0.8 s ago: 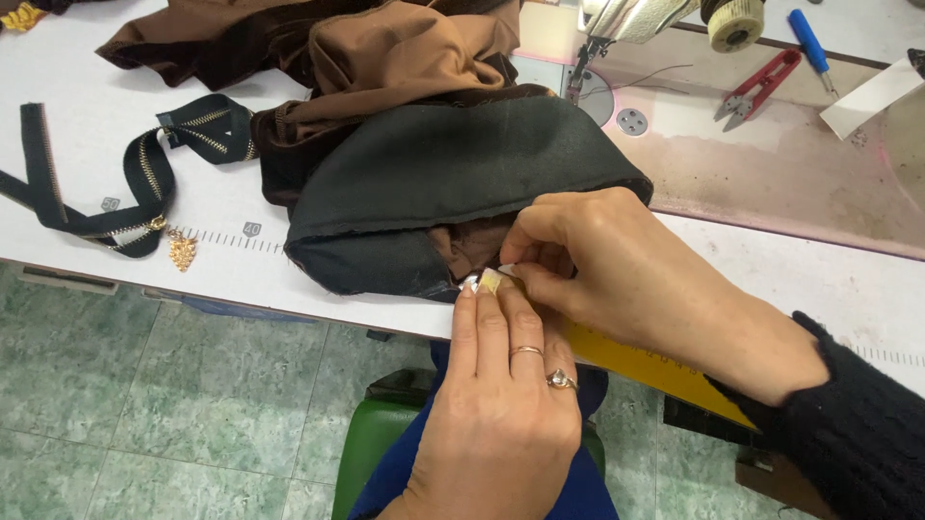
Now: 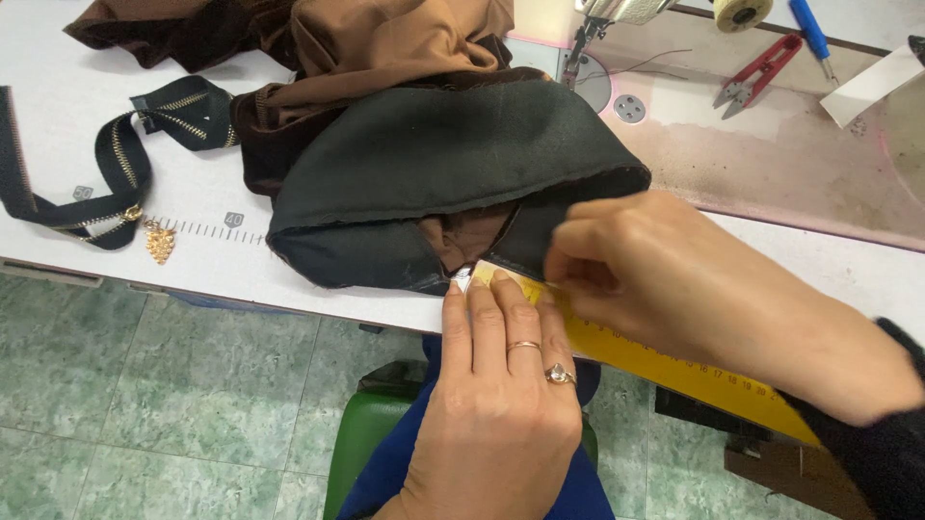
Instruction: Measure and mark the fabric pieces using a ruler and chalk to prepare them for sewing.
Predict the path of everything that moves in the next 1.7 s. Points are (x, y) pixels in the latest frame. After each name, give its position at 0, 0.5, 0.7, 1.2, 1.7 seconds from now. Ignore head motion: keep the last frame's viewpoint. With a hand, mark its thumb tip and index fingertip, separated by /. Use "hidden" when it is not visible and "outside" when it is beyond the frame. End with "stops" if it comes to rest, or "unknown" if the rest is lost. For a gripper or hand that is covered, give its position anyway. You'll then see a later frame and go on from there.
small white tailor's chalk: hidden hidden hidden (496, 258) (742, 340)
left hand: (548, 352)/(542, 297) (537, 346)/(542, 295) (546, 349)/(545, 293) (530, 338)/(523, 296) (563, 353)/(538, 299)
right hand: (564, 287)/(580, 300) (588, 294)/(598, 307) (598, 298)/(611, 310) (524, 255)/(531, 274) (758, 349)/(732, 334)

